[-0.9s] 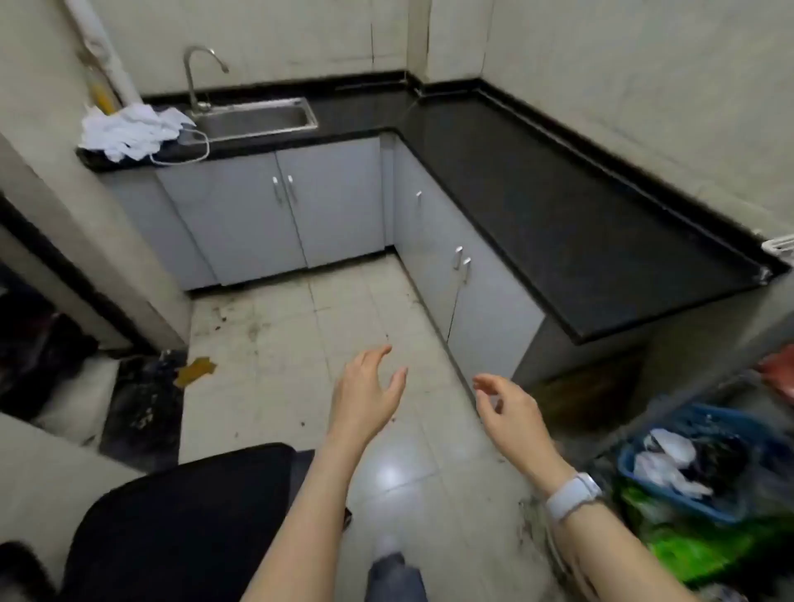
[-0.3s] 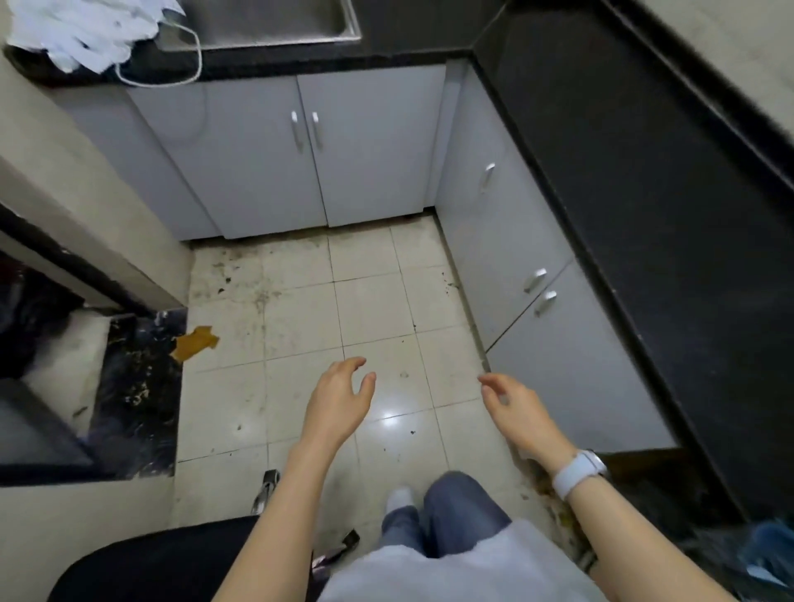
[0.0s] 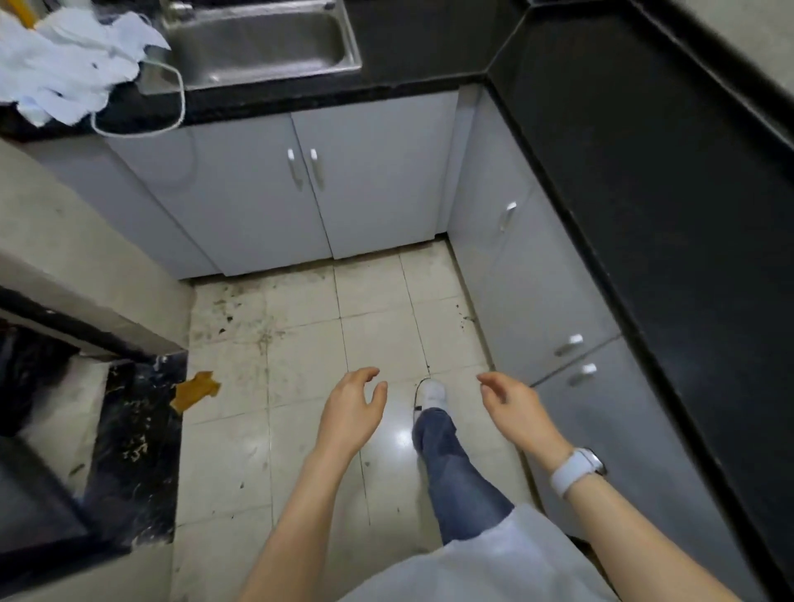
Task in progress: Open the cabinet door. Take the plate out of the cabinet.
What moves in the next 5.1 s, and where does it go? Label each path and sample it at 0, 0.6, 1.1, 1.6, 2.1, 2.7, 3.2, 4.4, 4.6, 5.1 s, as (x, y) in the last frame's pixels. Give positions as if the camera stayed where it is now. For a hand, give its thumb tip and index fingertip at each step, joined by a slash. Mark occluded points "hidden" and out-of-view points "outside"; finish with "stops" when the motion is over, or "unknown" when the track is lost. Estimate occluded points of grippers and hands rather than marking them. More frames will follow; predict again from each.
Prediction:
gray cabinet door: (486, 209) (486, 209) (486, 209) (487, 193) (448, 164) (429, 141) (418, 172) stops
white plate with red floral rim: hidden hidden hidden hidden (521, 191) (521, 191) (521, 191) (459, 165) (489, 174) (658, 307)
left hand: (382, 388)/(377, 373) (427, 161)/(427, 164) (489, 170)/(497, 172) (494, 219)/(506, 213) (427, 153)/(438, 149) (402, 139)/(415, 126) (464, 215)/(481, 198) (457, 175)/(459, 179) (492, 181)/(500, 189) (656, 277)/(666, 293)
right hand: (485, 393)/(478, 381) (483, 183)/(483, 184) (516, 216)/(527, 245) (520, 228)/(543, 249) (415, 202)/(423, 188) (425, 203)/(425, 198) (497, 220)/(498, 224) (457, 226)/(454, 225) (488, 240)/(483, 238) (649, 395)/(640, 385)

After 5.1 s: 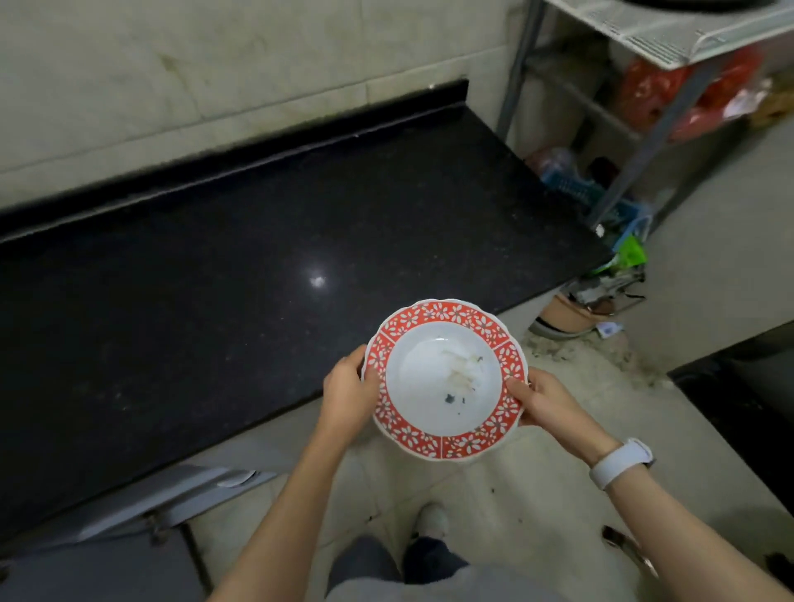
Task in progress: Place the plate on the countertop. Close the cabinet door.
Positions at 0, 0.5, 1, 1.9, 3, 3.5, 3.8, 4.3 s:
gray cabinet door: (109, 570) (109, 570) (109, 570) (109, 570) (109, 570) (109, 570) (109, 570) outside
white plate with red floral rim: (444, 379) (470, 216) (463, 127) (458, 99) hidden hidden hidden hidden
left hand: (378, 361)/(388, 349) (422, 210)/(422, 219) (427, 139)/(426, 146) (430, 124)/(417, 128) (342, 570)/(312, 563) outside outside outside
right hand: (501, 375)/(489, 379) (517, 209)/(507, 223) (498, 131)/(488, 136) (480, 92)/(477, 99) (380, 474)/(367, 483) outside outside outside

